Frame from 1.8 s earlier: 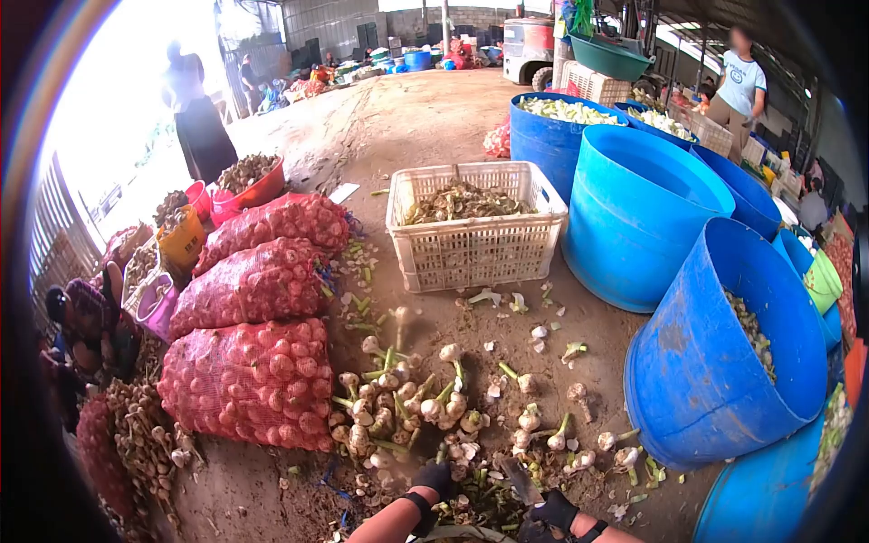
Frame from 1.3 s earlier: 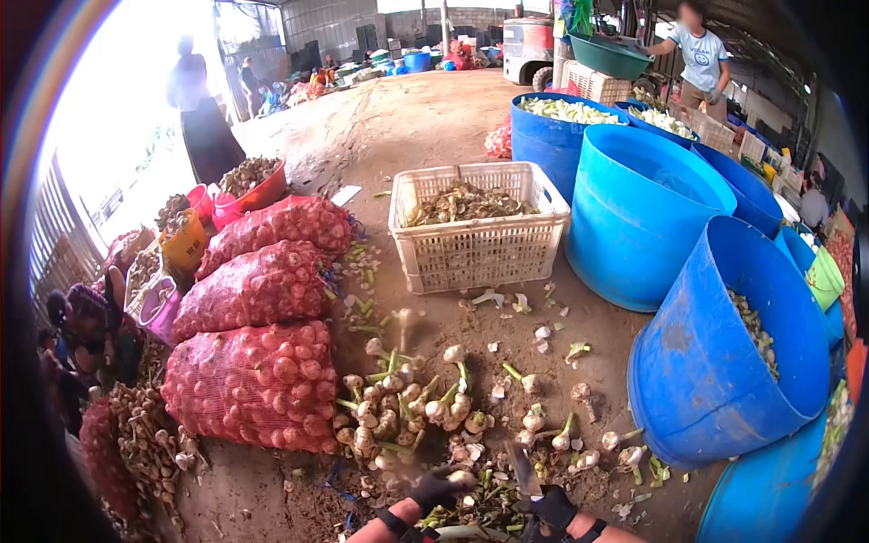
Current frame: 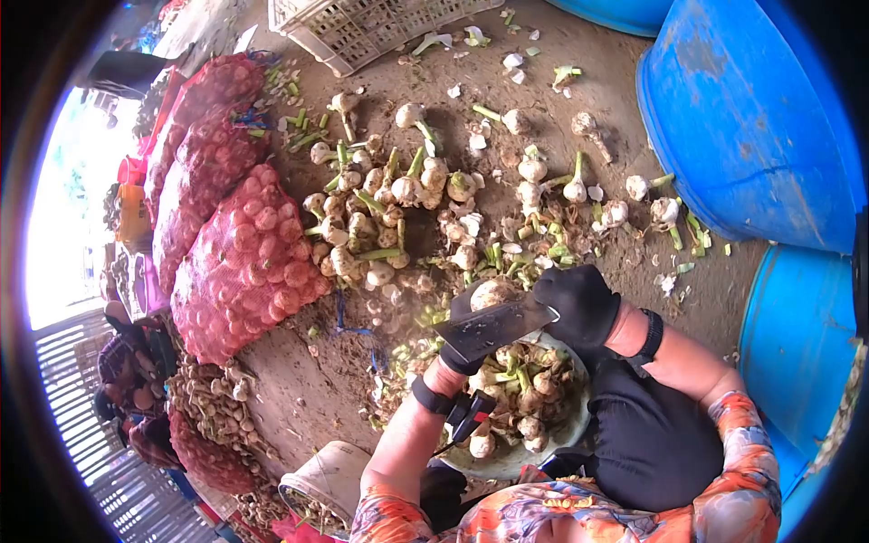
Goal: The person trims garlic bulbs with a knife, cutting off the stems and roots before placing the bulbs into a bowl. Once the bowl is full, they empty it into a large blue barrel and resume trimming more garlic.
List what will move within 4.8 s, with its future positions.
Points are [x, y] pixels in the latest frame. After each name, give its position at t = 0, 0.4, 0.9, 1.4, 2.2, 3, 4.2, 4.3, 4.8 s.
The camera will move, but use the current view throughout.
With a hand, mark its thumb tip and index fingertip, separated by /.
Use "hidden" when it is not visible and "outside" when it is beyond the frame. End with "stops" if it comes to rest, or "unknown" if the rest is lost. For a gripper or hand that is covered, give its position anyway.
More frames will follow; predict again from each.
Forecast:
broad-bladed knife: [500, 326] [541, 255] [517, 273] [526, 284] [545, 279] [525, 268] [535, 277] [540, 254] [570, 217]
garlic bulb: [493, 296] [488, 309] [435, 269] [440, 286] hidden hidden hidden hidden hidden
garlic bulb: [464, 257] [464, 257] [464, 257] [464, 257] [459, 252] [505, 323] [499, 374] [499, 374] hidden
garlic bulb: [463, 186] [463, 186] [463, 186] [463, 186] [463, 186] [463, 186] [463, 186] [463, 186] [482, 213]
left hand: [515, 324]/[497, 280] [517, 349]/[509, 292] [395, 276]/[431, 248] [466, 293]/[446, 274] [481, 265]/[465, 240] [516, 331]/[515, 308] [499, 332]/[491, 310] [504, 269]/[492, 240] [476, 202]/[472, 199]
right hand: [537, 315]/[534, 305] [572, 278]/[570, 274] [525, 312]/[533, 307] [547, 317]/[547, 305] [549, 294]/[553, 286] [555, 284]/[552, 276] [557, 311]/[555, 302] [555, 300]/[554, 290] [579, 259]/[580, 257]

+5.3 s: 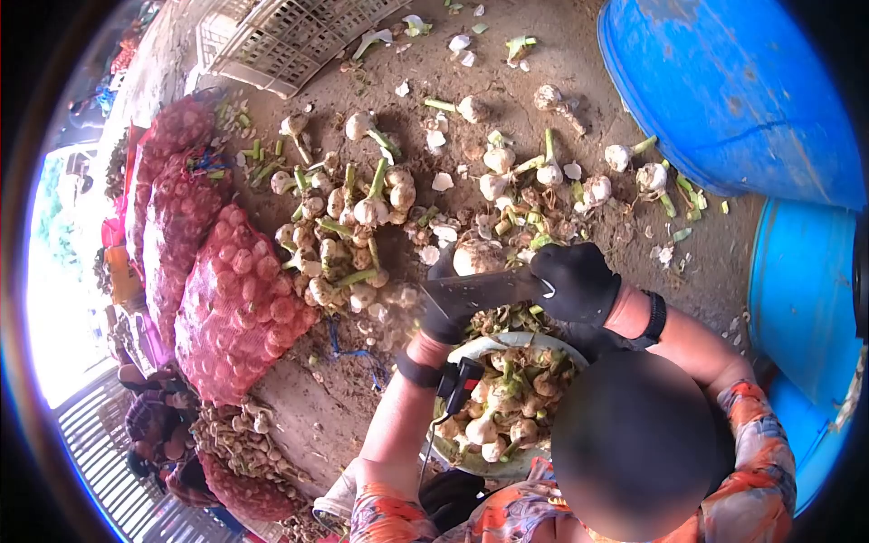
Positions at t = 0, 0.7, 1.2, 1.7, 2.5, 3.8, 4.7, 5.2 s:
broad-bladed knife: [486, 291] [543, 237] [524, 247] [526, 253] stops
garlic bulb: [478, 259] [498, 305] [458, 275] [432, 317] hidden hidden hidden hidden
left hand: [483, 276]/[461, 241] [515, 342]/[513, 274] [434, 278]/[454, 258] [459, 335]/[437, 296] [396, 425]/[396, 415] unknown
right hand: [538, 288]/[531, 279] [571, 264]/[575, 255] [542, 284]/[549, 278] [561, 280]/[566, 269] [488, 317]/[488, 308] unknown

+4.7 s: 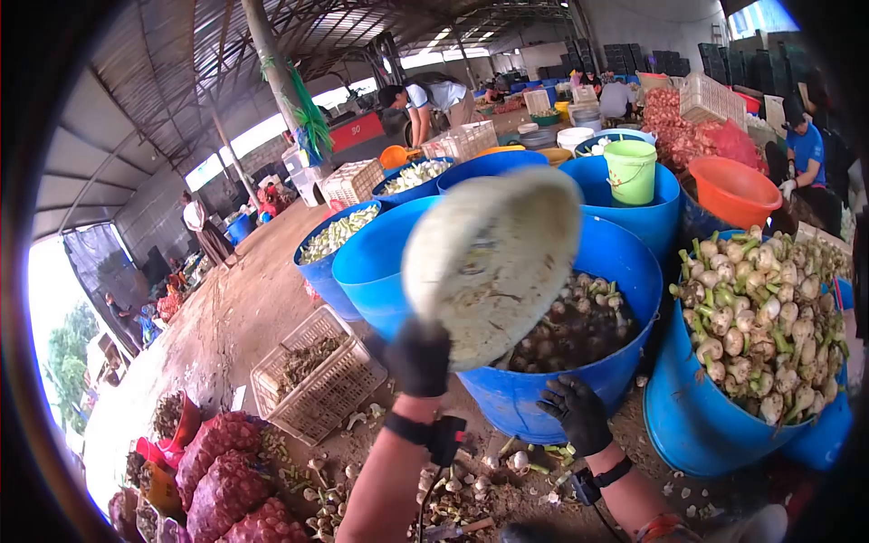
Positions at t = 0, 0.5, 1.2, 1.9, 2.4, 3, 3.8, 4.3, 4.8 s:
broad-bladed knife: [464, 529] [459, 529] [451, 529] [487, 489] [518, 513] [559, 500] [567, 489] [458, 449] [449, 470]
pale plastic bowl: [492, 267] [269, 531] outside outside hidden hidden hidden outside outside
left hand: [435, 331]/[426, 327] outside unknown
right hand: [572, 391]/[566, 377] [517, 470]/[515, 469] [484, 530]/[482, 517] [499, 530]/[503, 519] outside/[526, 542] [563, 542]/[565, 529] [562, 525]/[563, 512] [491, 500]/[495, 482] [458, 488]/[462, 477]

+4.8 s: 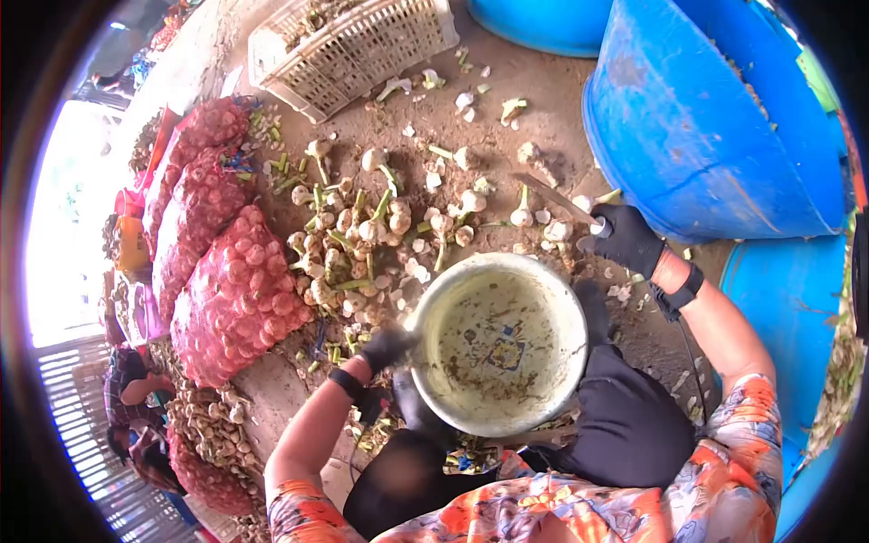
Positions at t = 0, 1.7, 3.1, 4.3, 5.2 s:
broad-bladed knife: [559, 202] [544, 240] [572, 249] [540, 226] [556, 265]
garlic bulb: [441, 224] [518, 286] [511, 313] [496, 377] [496, 377]
garlic bulb: [472, 201] [472, 201] [472, 201] [534, 209] [524, 180]
left hand: [419, 338]/[414, 335] [565, 289]/[551, 260] [539, 245]/[534, 232] [555, 219]/[540, 191] [535, 175]/[541, 172]
right hand: [588, 246]/[593, 228] [574, 265]/[574, 258] [583, 285]/[582, 280] [577, 234]/[578, 228] [586, 271]/[590, 265]

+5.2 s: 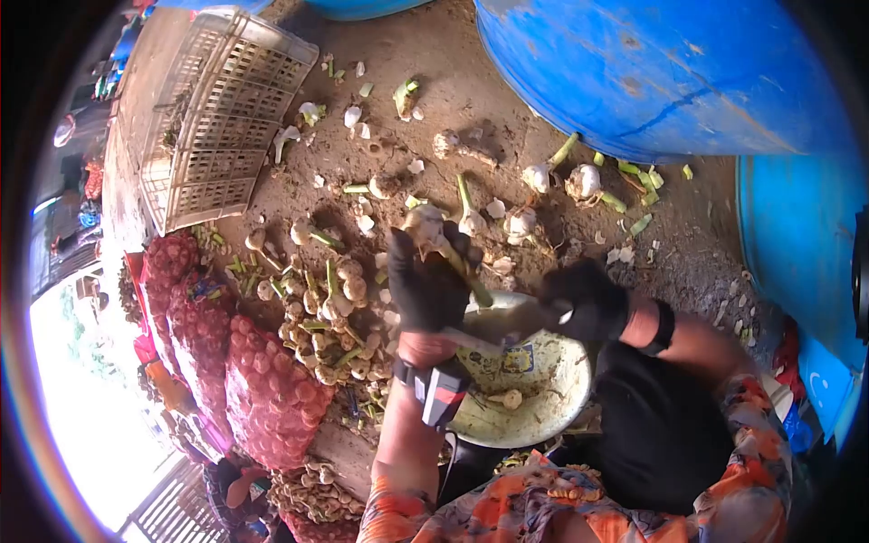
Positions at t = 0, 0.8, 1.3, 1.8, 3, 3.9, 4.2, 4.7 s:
broad-bladed knife: [505, 323] [536, 240] [528, 212] [519, 264] [507, 328] [524, 349] [544, 257] [555, 235]
garlic bulb: [426, 228] [545, 370] stops
garlic bulb: [383, 186] [383, 186] [412, 218] [459, 271] [508, 286] [443, 258] [477, 281] [504, 337]
left hand: [424, 237]/[438, 216] [413, 238]/[389, 210] [407, 211]/[378, 204] [478, 287]/[455, 245] [524, 310]/[514, 275] [417, 255]/[458, 244] [469, 288]/[479, 275] [464, 254]/[477, 224]
right hand: [548, 314]/[551, 302] [556, 268]/[556, 256] [555, 256]/[554, 241] [545, 291]/[551, 273] [558, 309]/[565, 304] [561, 339]/[565, 328] [553, 282]/[559, 275] [577, 275]/[576, 265]

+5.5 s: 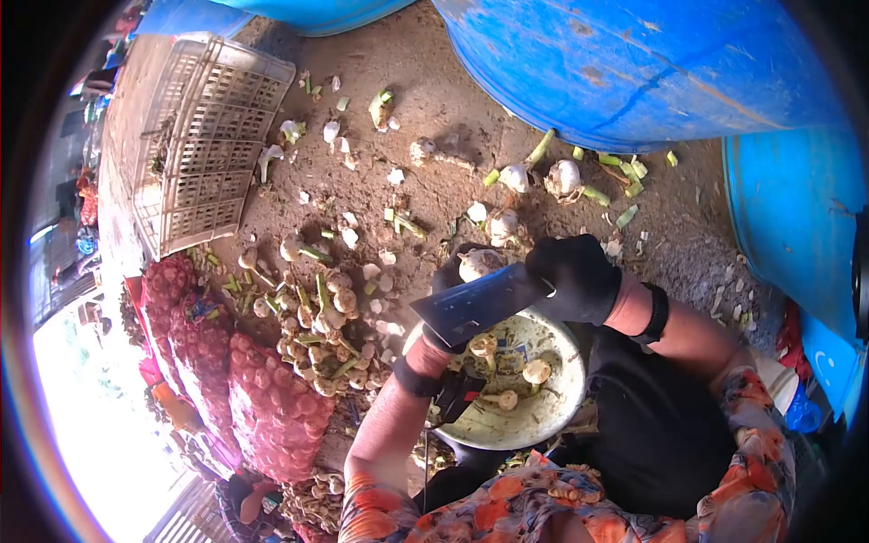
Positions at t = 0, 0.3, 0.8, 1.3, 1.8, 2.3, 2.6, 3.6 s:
broad-bladed knife: [481, 301] [517, 274] [533, 203] [515, 272] [543, 202] [480, 257] [491, 292] [554, 210]
garlic bulb: [479, 265] [489, 296] [462, 266] [481, 315] [535, 335] stops
garlic bulb with dry stem: [422, 151] [422, 151] [422, 151] [422, 151] [442, 181] [467, 220] [482, 260] [508, 294]
left hand: [501, 300]/[486, 257] [501, 298]/[499, 282] [442, 266]/[467, 252] [486, 342]/[501, 299] [449, 159]/[413, 157] [469, 254]/[460, 217] [495, 294]/[502, 265] [504, 289]/[517, 271]
right hand: [526, 291]/[532, 280] [540, 280]/[544, 271] [532, 282]/[534, 261] [547, 302]/[549, 293] [561, 251]/[560, 240] [535, 254]/[543, 245] [540, 280]/[547, 268] [565, 262]/[561, 240]

